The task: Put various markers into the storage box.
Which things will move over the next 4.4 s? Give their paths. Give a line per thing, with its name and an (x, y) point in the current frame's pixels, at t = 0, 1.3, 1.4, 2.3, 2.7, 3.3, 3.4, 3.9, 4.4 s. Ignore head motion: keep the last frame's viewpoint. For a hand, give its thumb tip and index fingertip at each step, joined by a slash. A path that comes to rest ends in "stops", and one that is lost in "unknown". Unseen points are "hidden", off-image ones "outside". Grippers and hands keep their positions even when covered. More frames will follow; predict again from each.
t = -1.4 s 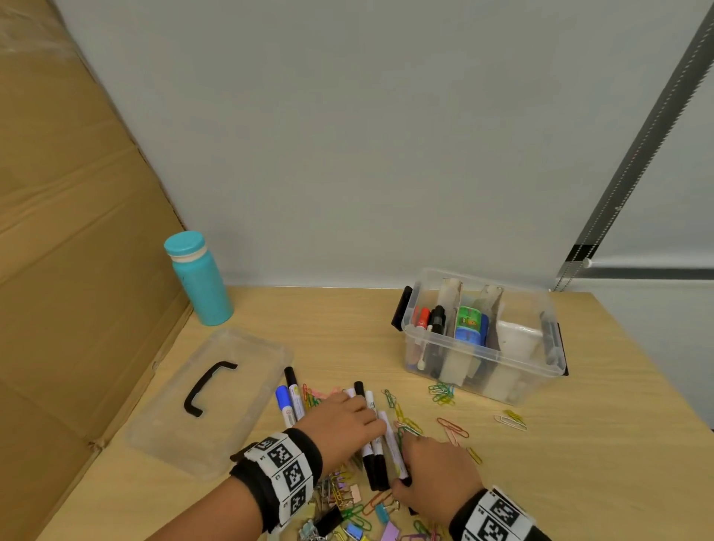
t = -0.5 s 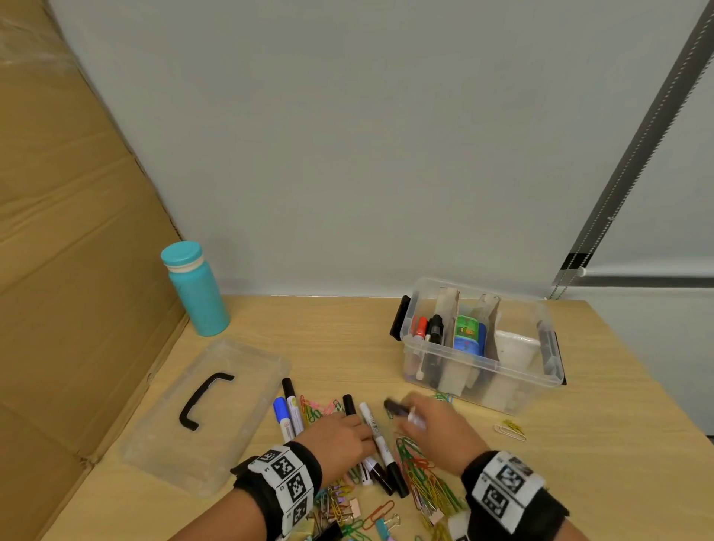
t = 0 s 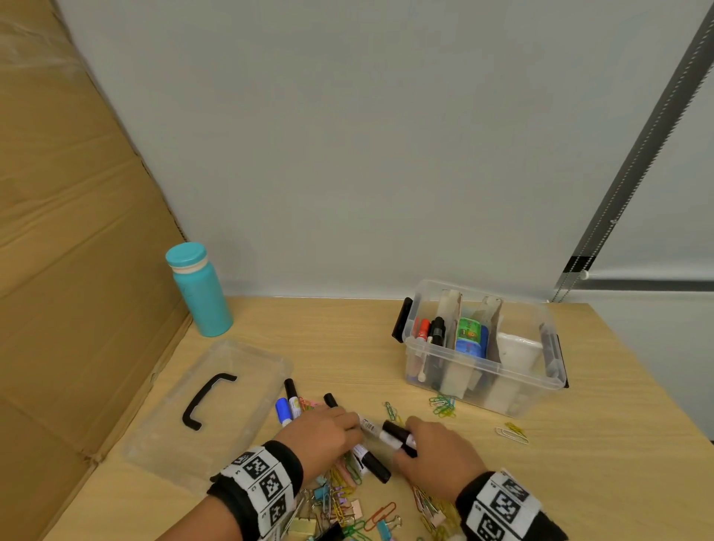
white marker with black cap: (402, 435) (444, 283) (445, 290) hidden hidden hidden hidden hidden hidden
white marker with black cap: (387, 438) (436, 330) (436, 330) hidden hidden hidden hidden hidden hidden
white marker with black cap: (360, 450) (357, 424) (359, 430) (369, 383) (384, 355) (351, 410) (360, 395) hidden hidden
left hand: (320, 487)/(350, 467) (341, 462)/(364, 439) (343, 472)/(365, 449) (372, 389)/(380, 378) (384, 368)/(394, 347) (344, 404)/(369, 396) (358, 398)/(376, 384) (434, 320)/(431, 321) (410, 344)/(414, 328)
right hand: (391, 450)/(403, 445) (437, 289)/(456, 285) (443, 296)/(456, 288) (411, 361)/(397, 349) (418, 353)/(407, 337) (456, 339)/(449, 329) (497, 347)/(497, 333) (525, 357)/(546, 334) (525, 359)/(544, 340)

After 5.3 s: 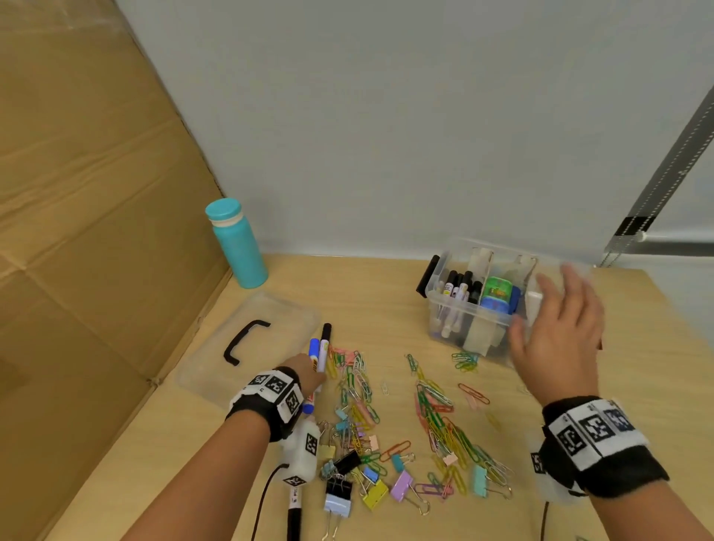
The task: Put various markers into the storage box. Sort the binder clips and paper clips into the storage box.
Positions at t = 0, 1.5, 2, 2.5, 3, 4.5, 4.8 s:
slim white marker with black cap: (324, 348) (330, 304) (355, 308) (479, 260) (472, 284) hidden hidden
white marker with blue cap: (312, 366) (312, 321) (337, 323) (392, 320) (357, 330) (469, 293) (469, 293)
thick white marker with black cap: (295, 513) (473, 248) hidden hidden hidden hidden hidden
left hand: (323, 376)/(314, 382) (318, 328)/(323, 324) (342, 333)/(351, 328) (396, 332)/(407, 325) (363, 338)/(374, 326) (429, 322)/(445, 310) (403, 440)/(409, 428)
right hand: (518, 317)/(543, 283) (467, 260)/(474, 264) (427, 283)/(426, 279) (469, 259)/(473, 256) (480, 268)/(488, 278) (534, 312)/(543, 307) (492, 363)/(488, 342)

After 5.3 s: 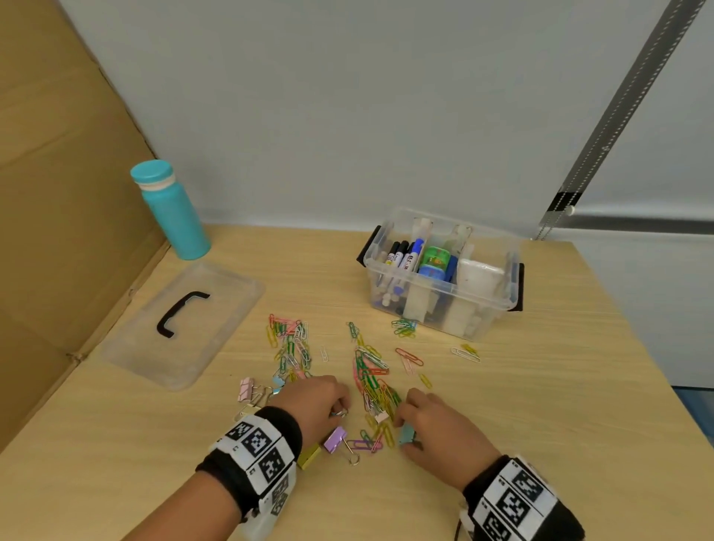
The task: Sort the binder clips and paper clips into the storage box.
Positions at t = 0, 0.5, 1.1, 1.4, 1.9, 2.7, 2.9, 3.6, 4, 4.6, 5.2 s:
mint green binder clip: (407, 434) hidden hidden hidden hidden (459, 347) hidden hidden hidden hidden hidden
large purple binder clip: (335, 440) (335, 440) (335, 440) (335, 440) (335, 440) (332, 409) (324, 389) (402, 306) hidden hidden hidden
left hand: (339, 409)/(349, 403) (330, 411)/(350, 397) (317, 408)/(332, 388) (332, 391)/(343, 378) (337, 395)/(341, 403) (334, 418)/(347, 399) (330, 400)/(338, 378) (408, 323)/(412, 301) (495, 257)/(492, 230) (369, 287)/(383, 270) (248, 397)/(258, 368)
right hand: (400, 435)/(391, 416) (419, 383)/(408, 395) (375, 412)/(388, 401) (386, 403)/(392, 405) (365, 412)/(364, 391) (446, 325)/(435, 331) (498, 239)/(485, 249) (503, 286)/(518, 267) (502, 287)/(522, 260) (503, 288)/(518, 264) (341, 356)/(333, 347)

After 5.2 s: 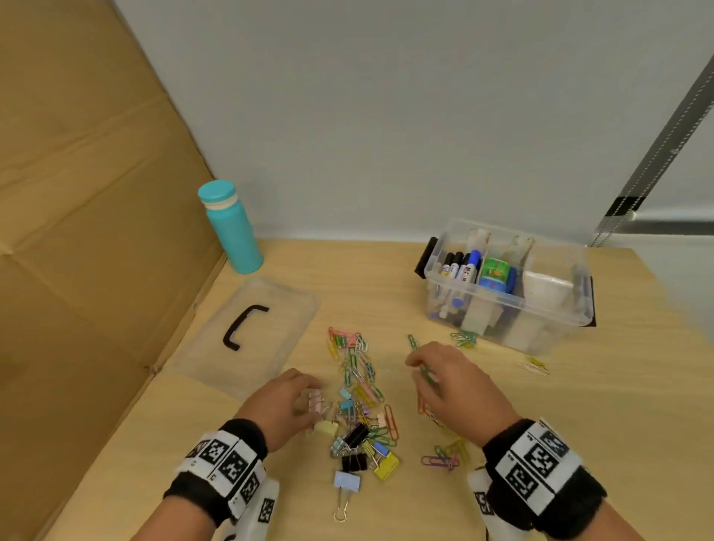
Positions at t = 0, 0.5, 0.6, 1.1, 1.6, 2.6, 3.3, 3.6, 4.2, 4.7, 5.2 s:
pink binder clip: (316, 400) (306, 398) (301, 395) (314, 410) (313, 399) (310, 379) (309, 365) (316, 361) (331, 354) (342, 361) (303, 371)
pale yellow binder clip: (327, 427) (327, 427) (327, 427) (327, 427) (335, 421) (328, 382) (324, 384) (326, 368) hidden hidden hidden
small purple binder clip: hidden hidden hidden (377, 385) (390, 387) (413, 365) hidden hidden (396, 359) (398, 357) hidden
left hand: (320, 411)/(325, 381) (317, 407)/(320, 384) (311, 406)/(316, 385) (321, 414)/(330, 403) (334, 422)/(344, 408) (333, 386)/(332, 381) (331, 367)/(330, 372) (332, 352)/(337, 356) (360, 355)/(365, 355) (371, 368)/(375, 362) (322, 369)/(324, 376)
right hand: (416, 372)/(406, 362) (362, 406)/(359, 384) (377, 397)/(369, 372) (372, 384)/(369, 375) (392, 393)/(389, 381) (405, 371)/(407, 351) (409, 370)/(408, 361) (412, 363)/(406, 353) (397, 369)/(391, 351) (391, 364)/(394, 351) (403, 412)/(398, 403)

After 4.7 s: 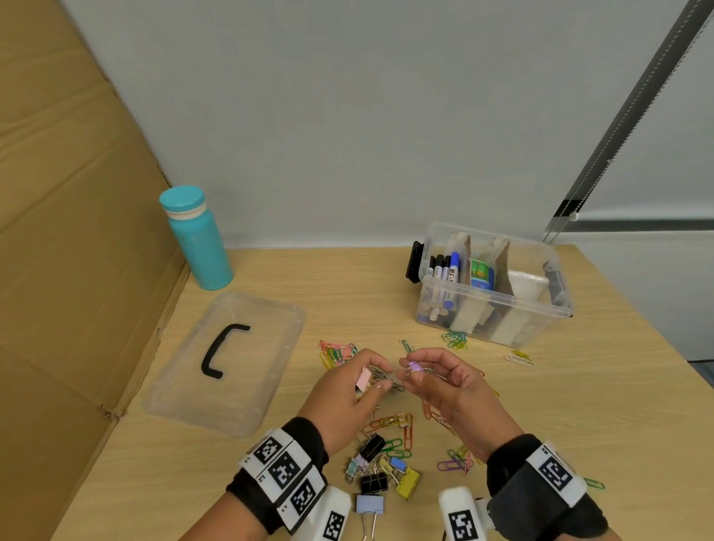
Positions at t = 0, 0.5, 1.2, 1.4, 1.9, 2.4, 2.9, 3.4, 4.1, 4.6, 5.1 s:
pink binder clip: (364, 379) (309, 393) (325, 394) (330, 394) (288, 394) (295, 387) (300, 372) (327, 370) (305, 373) (330, 384) (402, 388)
pale yellow binder clip: hidden hidden hidden hidden hidden hidden hidden hidden hidden (333, 397) (408, 403)
small purple binder clip: (415, 367) hidden hidden hidden hidden hidden (429, 385) hidden hidden hidden hidden
small pale pink binder clip: (402, 421) (402, 421) (426, 403) (451, 392) (443, 386) (435, 380) (426, 374) hidden hidden hidden hidden
small turquoise binder clip: (356, 405) (356, 405) (356, 408) (344, 398) (309, 393) (316, 386) (322, 371) (350, 368) (328, 368) (363, 379) (443, 377)
left hand: (391, 382)/(394, 375) (326, 388)/(330, 395) (350, 407)/(353, 394) (340, 398)/(341, 389) (307, 396)/(308, 391) (312, 391)/(313, 385) (318, 374)/(318, 369) (348, 375)/(349, 368) (326, 375)/(327, 369) (353, 393)/(355, 387) (425, 394)/(427, 383)
right hand: (412, 376)/(408, 361) (415, 422)/(409, 413) (423, 406)/(424, 395) (452, 386)/(437, 388) (360, 397)/(347, 388) (356, 398)/(352, 392) (418, 359)/(413, 368) (374, 385)/(353, 385) (402, 388)/(391, 390) (554, 293)/(550, 311) (555, 249)/(541, 249)

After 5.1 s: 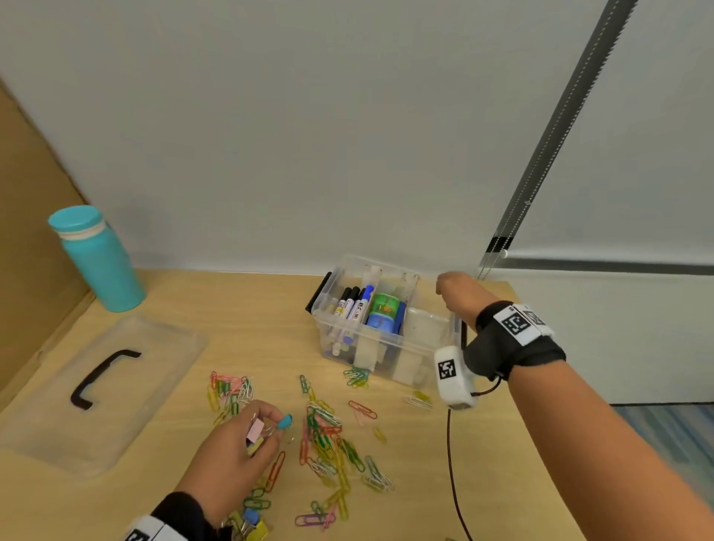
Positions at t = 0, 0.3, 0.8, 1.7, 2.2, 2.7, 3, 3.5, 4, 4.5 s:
pink binder clip: (255, 429) (355, 359) hidden hidden hidden hidden hidden hidden hidden hidden
small turquoise binder clip: (284, 422) (374, 357) hidden hidden hidden hidden hidden hidden hidden hidden
yellow binder clip: (255, 538) (255, 538) (255, 538) (255, 538) (256, 532) (295, 479) hidden hidden hidden hidden
large light blue binder clip: outside outside outside outside outside (185, 483) hidden hidden hidden hidden
black binder clip: (216, 538) (216, 538) (216, 538) (216, 538) (216, 538) (216, 538) (216, 538) (216, 538) (212, 536) (289, 438)
left hand: (281, 437)/(284, 425) (370, 367)/(375, 357) (441, 300)/(426, 283) (227, 492)/(221, 483) outside/(229, 514) (196, 488)/(202, 485) (188, 468)/(199, 478) (207, 518)/(225, 500) (197, 504)/(205, 489) (198, 456)/(200, 445)
right hand: (448, 288)/(441, 287) (441, 334)/(455, 308) (445, 336)/(453, 308) (420, 351)/(432, 319) outside/(257, 513) (296, 481)/(281, 467) (246, 519)/(249, 496) (265, 493)/(268, 497) (204, 537)/(224, 513) (279, 437)/(291, 444)

